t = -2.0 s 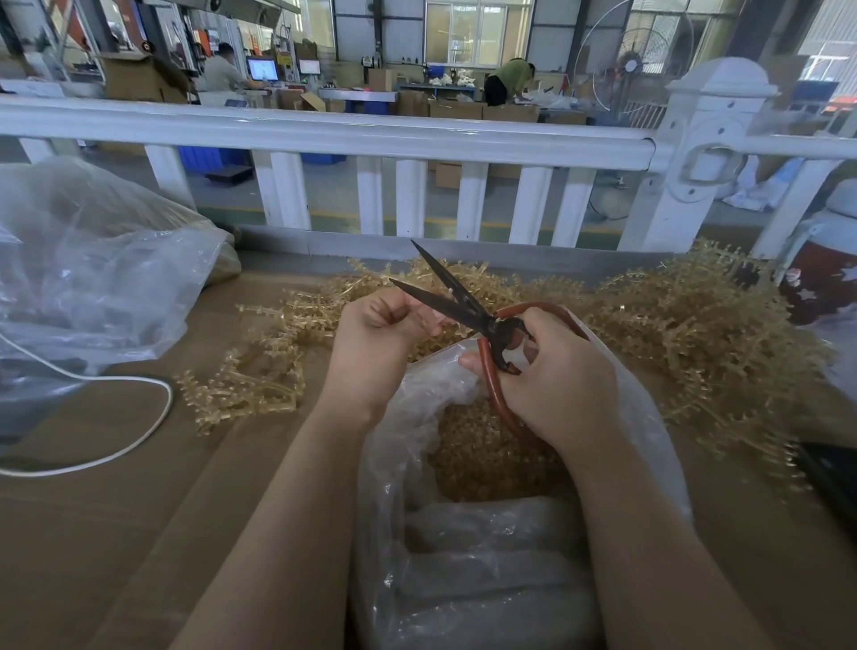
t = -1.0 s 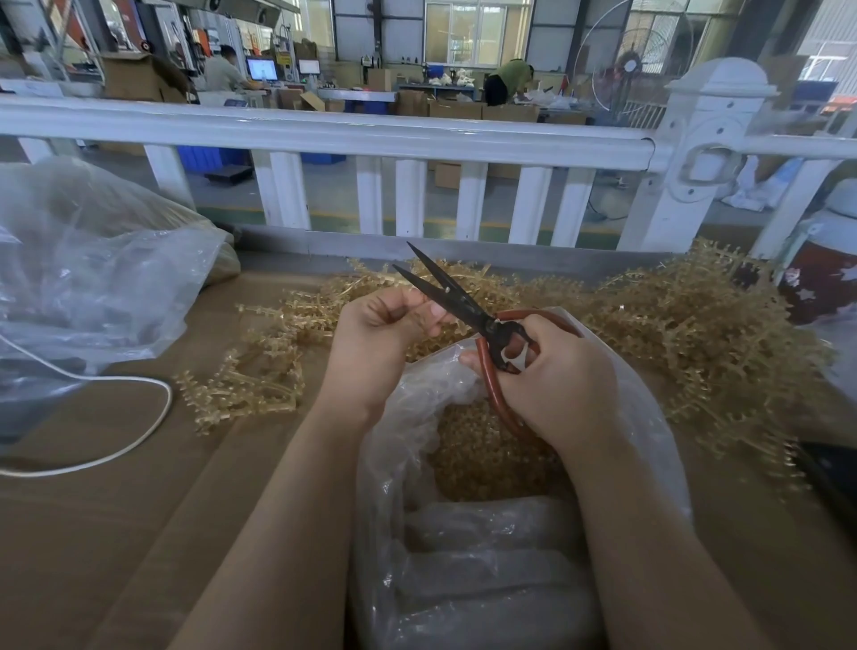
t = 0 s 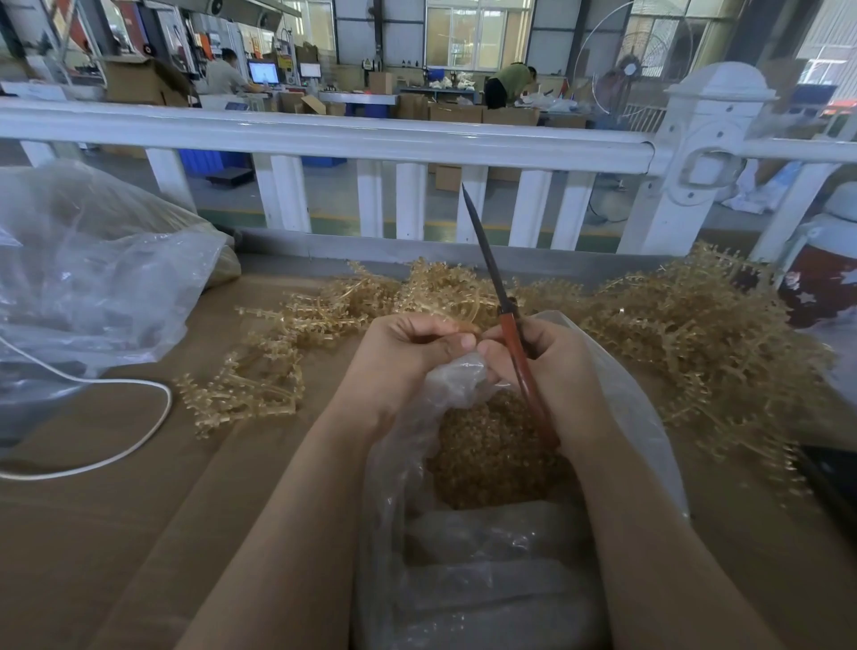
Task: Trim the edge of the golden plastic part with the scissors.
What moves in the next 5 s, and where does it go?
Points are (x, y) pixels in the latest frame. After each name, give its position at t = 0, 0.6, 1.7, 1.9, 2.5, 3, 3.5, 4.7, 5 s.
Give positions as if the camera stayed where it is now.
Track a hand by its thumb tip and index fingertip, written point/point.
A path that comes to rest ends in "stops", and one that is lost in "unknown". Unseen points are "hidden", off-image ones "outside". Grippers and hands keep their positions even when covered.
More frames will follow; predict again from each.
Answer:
red-handled scissors: (509, 316) (504, 321) (490, 336) (490, 336) (491, 338) (508, 320) (496, 332) stops
golden plastic branched part: (475, 335) (446, 307) (442, 315) (445, 315) (443, 316) (442, 304) (440, 305) (436, 315) (433, 312)
left hand: (478, 344)/(482, 337) (443, 310)/(447, 315) (436, 315)/(446, 317) (438, 319)/(451, 314) (436, 322)/(444, 322) (430, 294)/(453, 301) (432, 296)/(438, 291) (425, 298)/(445, 298) (425, 293)/(441, 295)
right hand: (476, 342)/(479, 342) (463, 348)/(499, 341) (466, 349)/(504, 357) (468, 349)/(506, 356) (470, 348)/(501, 359) (495, 334)/(521, 363) (475, 344)/(517, 371) (464, 352)/(503, 356) (468, 348)/(504, 356)

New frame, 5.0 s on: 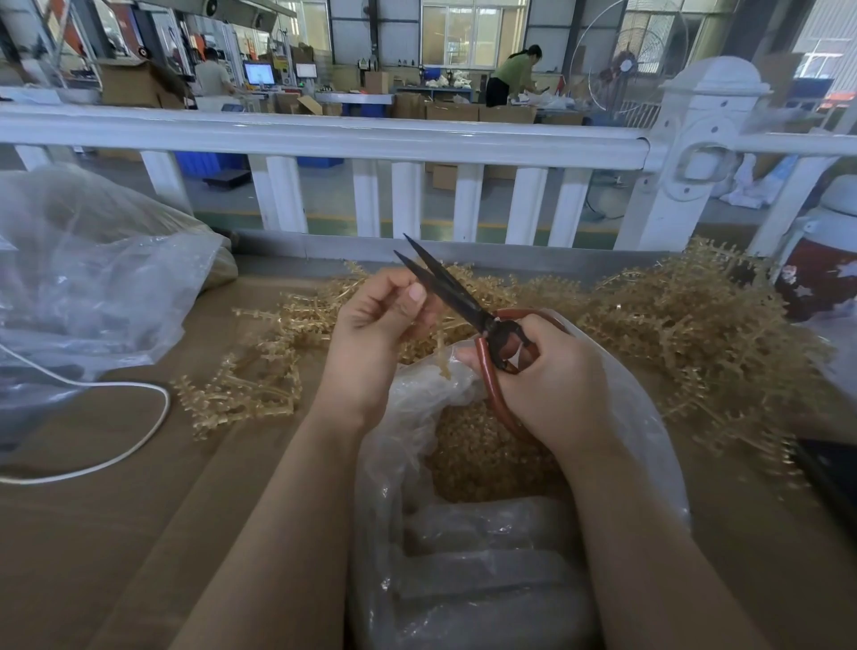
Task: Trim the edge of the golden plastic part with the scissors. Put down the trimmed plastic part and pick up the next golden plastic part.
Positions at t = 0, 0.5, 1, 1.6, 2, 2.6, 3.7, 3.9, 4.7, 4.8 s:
red-handled scissors: (490, 326) (526, 305) (529, 301) (528, 303) (525, 303) (525, 304) (486, 330) (487, 329) (530, 291) (540, 286)
golden plastic branched part: (428, 311) (402, 322) (385, 342) (221, 354) (233, 369) (250, 389) stops
golden plastic branched part: hidden hidden hidden hidden hidden hidden hidden (409, 330) (444, 306) (455, 309)
left hand: (420, 292)/(436, 294) (353, 298)/(355, 305) (358, 292)/(363, 303) (196, 330)/(223, 329) (222, 366)/(185, 348) (344, 323)/(360, 294) (446, 356)/(415, 321) (437, 343)/(410, 325) (430, 291)/(434, 309) (441, 298)/(444, 315)
right hand: (464, 346)/(500, 354) (491, 319)/(512, 338) (495, 319)/(519, 345) (494, 319)/(516, 343) (494, 322)/(518, 348) (494, 321)/(518, 348) (479, 342)/(495, 350) (472, 341)/(497, 352) (483, 315)/(508, 320) (493, 312)/(519, 310)

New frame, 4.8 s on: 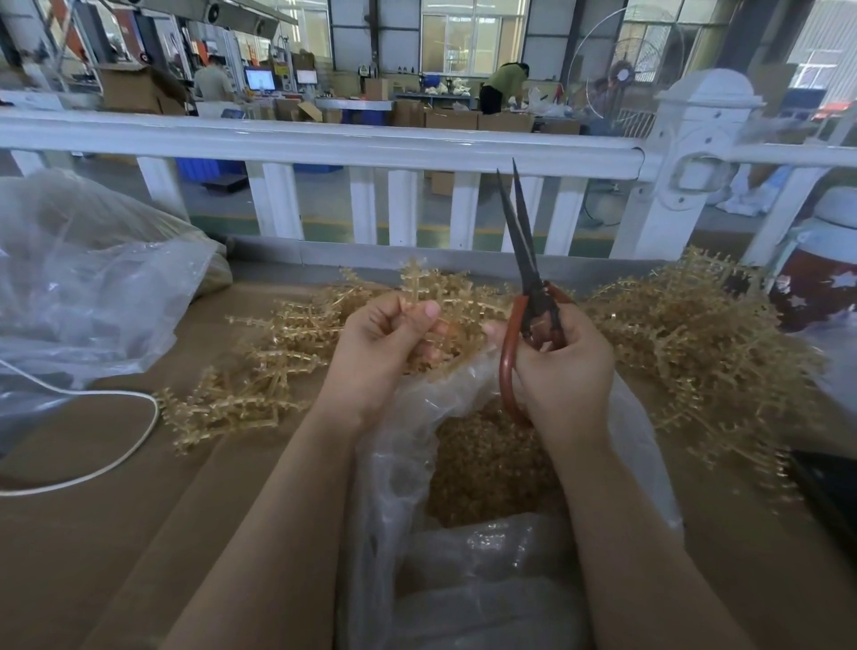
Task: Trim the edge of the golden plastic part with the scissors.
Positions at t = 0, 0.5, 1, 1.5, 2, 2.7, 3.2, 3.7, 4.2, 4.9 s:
red-handled scissors: (534, 295) (577, 295) (616, 298) (655, 305) (612, 290) (553, 295) (548, 297) (548, 296) (534, 299) (552, 296)
golden plastic branched part: (449, 318) (452, 318) (447, 312) (473, 303) (480, 321) (446, 315) (459, 321) (449, 343) (453, 328) (459, 324)
left hand: (434, 307)/(437, 324) (384, 292)/(393, 306) (349, 292)/(362, 305) (381, 294)/(409, 304) (422, 279)/(424, 312) (431, 301)/(429, 291) (422, 318)/(388, 250) (485, 357)/(474, 343) (459, 327)/(448, 332) (500, 336)/(492, 342)
right hand: (487, 321)/(513, 319) (536, 318)/(536, 335) (560, 318)/(558, 330) (586, 303)/(580, 317) (553, 306)/(548, 325) (519, 302)/(499, 316) (501, 321)/(496, 335) (492, 320)/(499, 333) (483, 329)/(492, 330) (498, 329)/(500, 340)

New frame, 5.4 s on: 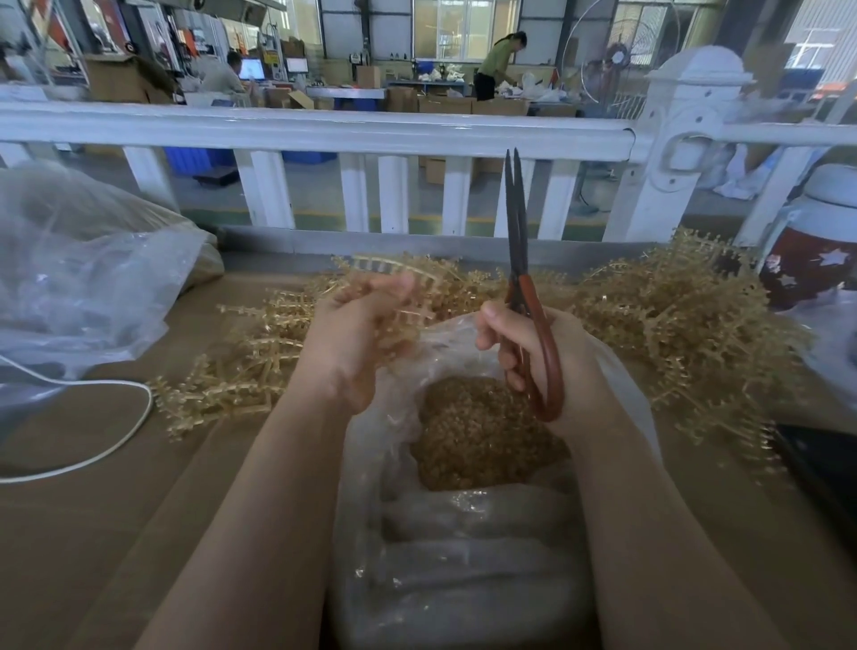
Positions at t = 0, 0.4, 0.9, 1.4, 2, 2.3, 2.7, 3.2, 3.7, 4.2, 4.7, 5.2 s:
red-handled scissors: (521, 284) (498, 293) (499, 292) (493, 295) (500, 290) (492, 291) (499, 285) (500, 287) (462, 318) (467, 330) stops
golden plastic branched part: (386, 292) (334, 282) (343, 244) (434, 343) (430, 309) (430, 309) (429, 315) (422, 304) (383, 289) (370, 285) stops
left hand: (420, 285)/(421, 286) (363, 272)/(358, 281) (371, 224)/(366, 231) (462, 343)/(455, 343) (455, 320)/(446, 322) (453, 317)/(446, 316) (463, 335)/(455, 332) (458, 327)/(451, 321) (418, 299)/(414, 303) (409, 299)/(406, 282) (413, 306)/(405, 286) (410, 305)/(401, 287)
right hand: (480, 305)/(475, 324) (465, 324)/(463, 328) (471, 326)/(462, 330) (466, 324)/(467, 332) (471, 330)/(469, 328) (461, 333)/(460, 324) (463, 331)/(464, 316) (455, 326)/(468, 314) (423, 352)/(458, 329) (435, 358)/(470, 336) (438, 355)/(475, 344) (437, 357)/(466, 346)

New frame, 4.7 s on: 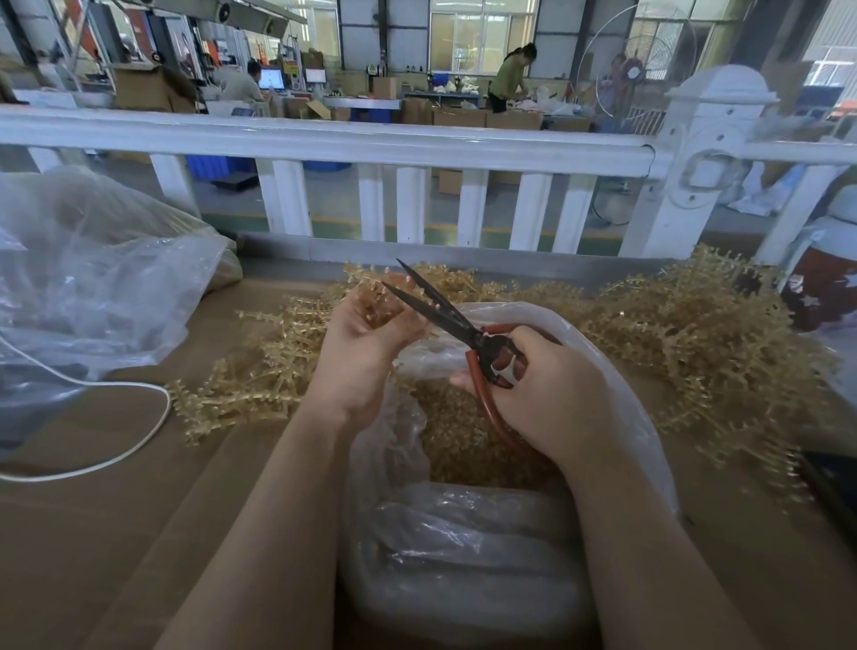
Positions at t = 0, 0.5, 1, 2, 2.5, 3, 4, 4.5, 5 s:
red-handled scissors: (483, 344) (483, 345) (485, 344) (488, 343) (488, 344) (488, 341) (493, 329) (494, 322) (485, 340)
golden plastic branched part: (394, 298) (393, 300) (402, 306) (407, 306) (406, 295) (411, 295) (430, 310) (429, 307) (420, 305)
left hand: (430, 318)/(423, 299) (428, 318)/(420, 300) (437, 332)/(440, 327) (437, 329)/(441, 328) (418, 307)/(419, 306) (426, 308)/(432, 307) (454, 336)/(456, 341) (451, 316)/(452, 329) (425, 317)/(434, 313)
right hand: (455, 369)/(491, 358) (454, 372)/(482, 360) (459, 369)/(489, 351) (461, 368)/(489, 351) (462, 367)/(492, 360) (461, 367)/(484, 348) (461, 353)/(477, 352) (463, 348)/(476, 340) (456, 369)/(481, 340)

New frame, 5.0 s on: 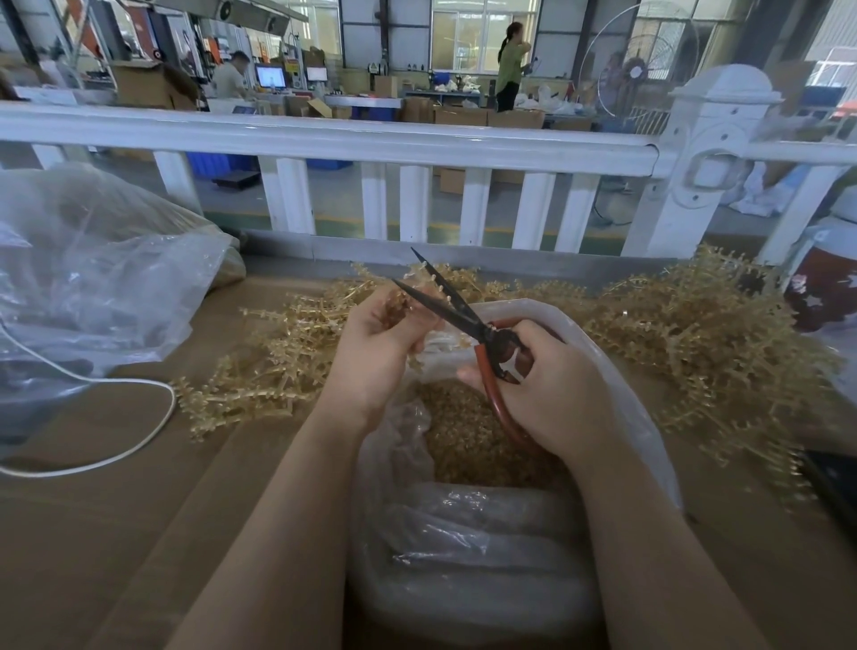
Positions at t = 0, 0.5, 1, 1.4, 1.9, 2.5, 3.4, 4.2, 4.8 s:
red-handled scissors: (490, 338) (491, 337) (491, 335) (488, 338) (490, 338) (492, 337) (492, 339) (495, 329) (524, 309)
golden plastic branched part: (426, 303) (426, 304) (426, 305) (425, 308) (427, 314) (430, 313) (433, 323) (434, 320) (463, 324)
left hand: (431, 315)/(439, 311) (434, 311)/(443, 309) (431, 303)/(441, 301) (441, 309)/(452, 303) (430, 309)/(437, 303) (434, 308)/(446, 302) (431, 310)/(449, 301) (427, 305)/(441, 311) (453, 319)/(448, 311)
right hand: (461, 367)/(486, 338) (460, 363)/(484, 344) (460, 362)/(491, 346) (459, 365)/(487, 334) (462, 360)/(490, 353) (458, 364)/(489, 343) (462, 364)/(488, 342) (461, 356)/(482, 341) (486, 338)/(492, 341)

